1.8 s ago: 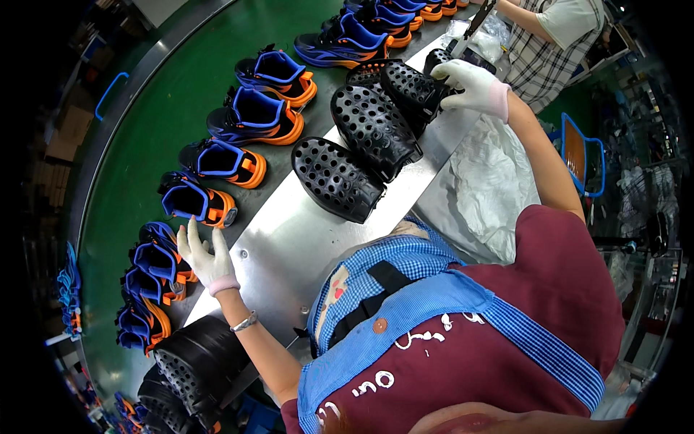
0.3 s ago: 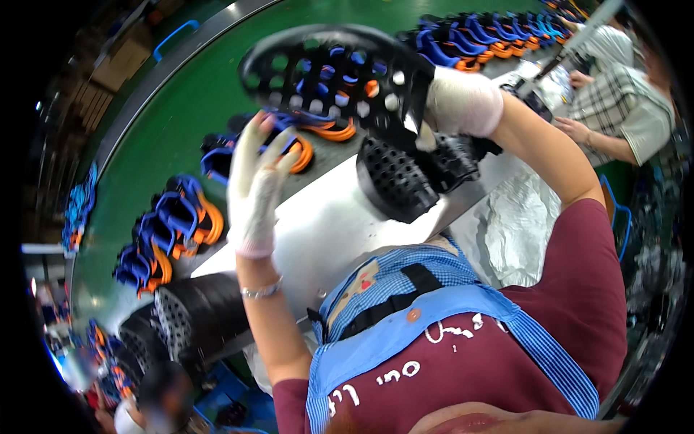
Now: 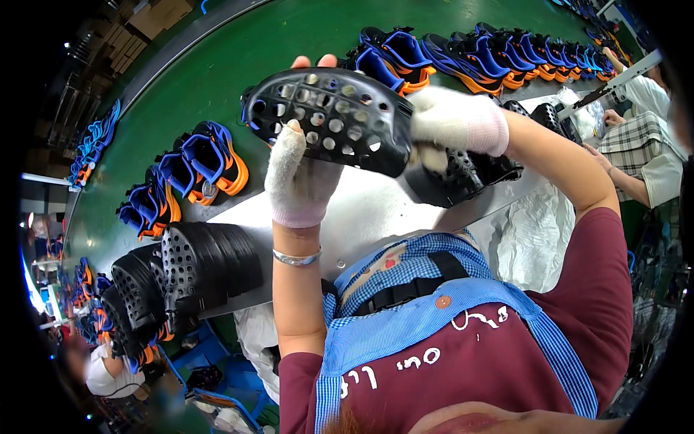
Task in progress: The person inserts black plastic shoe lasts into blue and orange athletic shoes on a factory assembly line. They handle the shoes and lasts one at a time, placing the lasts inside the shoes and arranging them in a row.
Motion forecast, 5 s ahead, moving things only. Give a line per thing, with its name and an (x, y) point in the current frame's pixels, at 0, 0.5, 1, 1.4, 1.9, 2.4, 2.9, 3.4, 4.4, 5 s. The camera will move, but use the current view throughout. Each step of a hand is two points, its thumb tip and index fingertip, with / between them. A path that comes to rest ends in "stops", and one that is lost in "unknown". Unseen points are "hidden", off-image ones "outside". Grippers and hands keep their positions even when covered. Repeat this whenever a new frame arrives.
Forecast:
black perforated shoe last: (331, 117) (334, 136) (326, 124) (321, 96) hidden hidden hidden hidden hidden hidden
black perforated shoe last: hidden hidden hidden hidden hidden hidden hidden (523, 127) (539, 103) (302, 152)
blue and orange athletic shoe: (272, 125) (272, 125) (272, 125) (272, 125) (272, 125) (272, 125) (248, 137) (274, 133) (265, 129) (265, 129)
blue and orange athletic shoe: (416, 78) (416, 78) (416, 78) (297, 108) (289, 104) (295, 105) stops
left hand: (294, 120)/(308, 61) (303, 120)/(314, 108) (300, 110)/(323, 110) (293, 83)/(287, 80) (318, 111)/(307, 105) (346, 131)/(331, 135) (268, 149)/(254, 139) (305, 140)/(292, 132) (296, 130)/(272, 115) (262, 132)/(271, 114)
right hand: (400, 127)/(398, 142) (376, 153)/(385, 123) (348, 125)/(361, 112) (325, 87)/(356, 83) (305, 104)/(309, 102) (307, 108)/(303, 105) (381, 53)/(387, 53) (548, 147)/(546, 124) (556, 125)/(559, 93) (333, 171)/(338, 138)

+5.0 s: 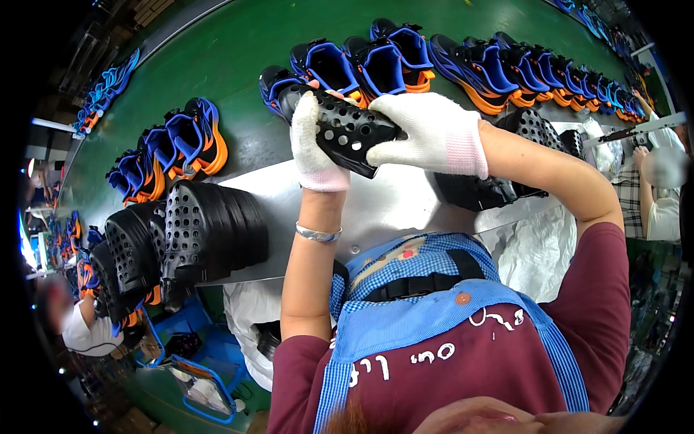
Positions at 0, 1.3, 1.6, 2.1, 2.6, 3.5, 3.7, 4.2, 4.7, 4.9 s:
black perforated shoe last: hidden hidden hidden (564, 143) (561, 148) (578, 124) (489, 105) (382, 105) (361, 129) (360, 125)
blue and orange athletic shoe: (282, 92) (279, 103) (276, 101) (259, 91) (228, 110) stops
blue and orange athletic shoe: (327, 71) (327, 71) (327, 71) (327, 71) (281, 90) (262, 99) stops
left hand: (306, 99)/(316, 82) (330, 128)/(323, 128) (330, 124)/(322, 122) (274, 113)/(260, 94) (290, 112)/(281, 101) (358, 104)/(349, 85) (406, 84)/(413, 64) (324, 95)/(346, 60) (317, 82)/(328, 87) (311, 76)/(327, 83)
right hand: (378, 154)/(384, 122) (279, 107)/(283, 105) (279, 107)/(281, 103) (470, 58)/(466, 45) (577, 167)/(578, 149) (585, 153)/(591, 126) (530, 144)/(526, 119) (441, 141)/(430, 91) (390, 152)/(395, 119) (381, 142)/(393, 123)

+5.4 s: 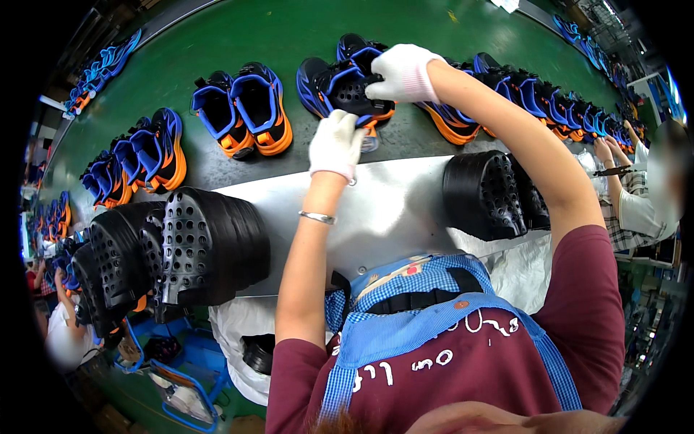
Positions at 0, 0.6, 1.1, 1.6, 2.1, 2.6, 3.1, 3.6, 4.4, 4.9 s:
black perforated shoe last: hidden hidden hidden (577, 184) (560, 179) (564, 181) (554, 130) (382, 137) (335, 83) hidden
blue and orange athletic shoe: (334, 98) (324, 100) (333, 101) (302, 109) (257, 117) stops
blue and orange athletic shoe: (363, 54) (363, 54) (363, 54) (363, 54) (351, 83) (339, 97) (319, 81) (319, 81) (318, 88) (311, 87)
left hand: (362, 132)/(353, 125) (376, 141)/(360, 139) (360, 136)/(345, 143) (292, 133)/(279, 114) (341, 116)/(333, 88) (351, 114)/(342, 106) (406, 124)/(389, 91) (380, 131)/(388, 117) (358, 126)/(345, 109) (358, 131)/(346, 128)
right hand: (369, 95)/(387, 85) (347, 102)/(343, 102) (392, 91)/(398, 76) (593, 176)/(592, 170) (570, 198)/(576, 190) (567, 204)/(575, 198) (566, 180)/(578, 158) (424, 162)/(431, 135) (349, 82)/(375, 81) (309, 86)/(318, 91)

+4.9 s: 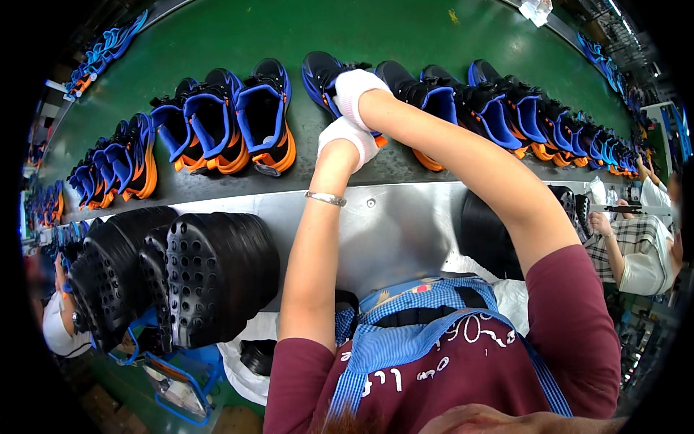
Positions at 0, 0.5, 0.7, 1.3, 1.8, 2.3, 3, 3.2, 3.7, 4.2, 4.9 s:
black perforated shoe last: (565, 215) (565, 215) (565, 215) (565, 215) (559, 213) (589, 204) (525, 177) (495, 159) (500, 174) (435, 157) (367, 169)
black perforated shoe last: hidden hidden hidden hidden hidden hidden (579, 182) (564, 207) hidden hidden hidden
blue and orange athletic shoe: (334, 92) (336, 89) (326, 102) (269, 116) stops
left hand: (379, 142)/(366, 136) (380, 137)/(362, 131) (358, 133)/(342, 128) (346, 153)/(340, 128) (375, 169)/(368, 149) (410, 160)/(407, 137) (511, 175)/(513, 178) (478, 167)/(490, 168) (473, 177)/(478, 181) (401, 162)/(408, 154) (345, 178)/(350, 123)
right hand: (330, 88)/(339, 93) (348, 108)/(353, 98) (450, 126)/(443, 102) (572, 233)/(579, 218) (558, 236)/(569, 221) (588, 226)/(601, 206) (592, 227)/(602, 205) (574, 230)/(582, 220) (540, 212)/(548, 176) (461, 186)/(483, 167) (439, 194)/(432, 140)

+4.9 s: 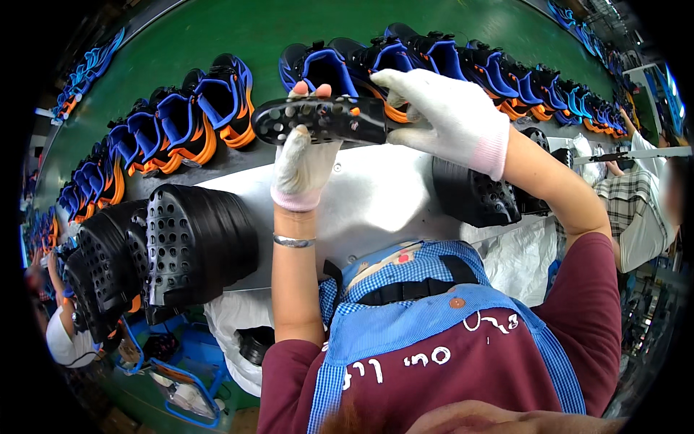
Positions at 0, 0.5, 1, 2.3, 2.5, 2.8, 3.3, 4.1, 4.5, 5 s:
black perforated shoe last: (322, 120) (388, 159) (551, 212) hidden hidden hidden hidden hidden hidden hidden
black perforated shoe last: hidden (554, 176) (554, 176) (554, 176) (554, 176) (562, 167) (523, 232) hidden hidden hidden
left hand: (298, 128)/(302, 82) (366, 180)/(384, 119) (445, 206)/(431, 173) (363, 161)/(355, 154) (369, 161)/(363, 156) (358, 166)/(353, 161) (346, 161)/(340, 156) (345, 159)/(343, 158) (359, 162)/(355, 158) (365, 164)/(365, 159)
right hand: (396, 136)/(377, 83) (444, 210)/(443, 150) (551, 231)/(548, 218) (537, 204)/(537, 199) (532, 175)/(544, 164) (542, 168)/(549, 160) (521, 248)/(515, 241) (501, 207)/(495, 205) (524, 166)/(535, 155) (521, 167)/(534, 159)

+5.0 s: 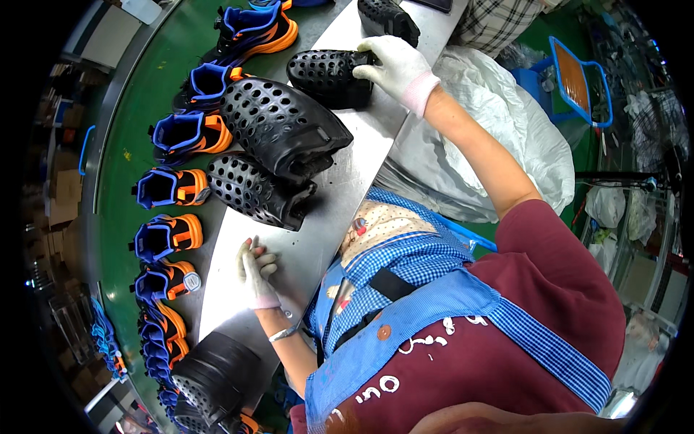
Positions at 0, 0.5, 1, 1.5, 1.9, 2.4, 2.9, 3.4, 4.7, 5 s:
black perforated shoe last: (330, 72) (355, 64) (350, 24) (135, 248) (169, 316) (180, 297) (154, 277) hidden hidden hidden
blue and orange athletic shoe: (166, 281) (166, 281) (164, 306) (150, 286) (150, 286) (150, 286) (156, 290) (160, 282) (161, 314) (161, 314)
left hand: (245, 253)/(248, 241) (251, 258)/(255, 245) (176, 299)/(168, 303) (157, 287)/(148, 278) (147, 347)/(138, 318) (162, 323)/(164, 295) (180, 278)/(172, 276) (189, 261)/(192, 259) (193, 291)/(177, 286) (197, 284)/(183, 278)
right hand: (357, 74)/(359, 48) (388, 75)/(365, 46) (412, 31)/(389, 6) (164, 247)/(123, 222) (185, 320)/(159, 295) (184, 318)/(178, 290) (152, 284)/(150, 264) (167, 280)/(165, 275) (407, 33)/(419, 9) (406, 36)/(422, 17)

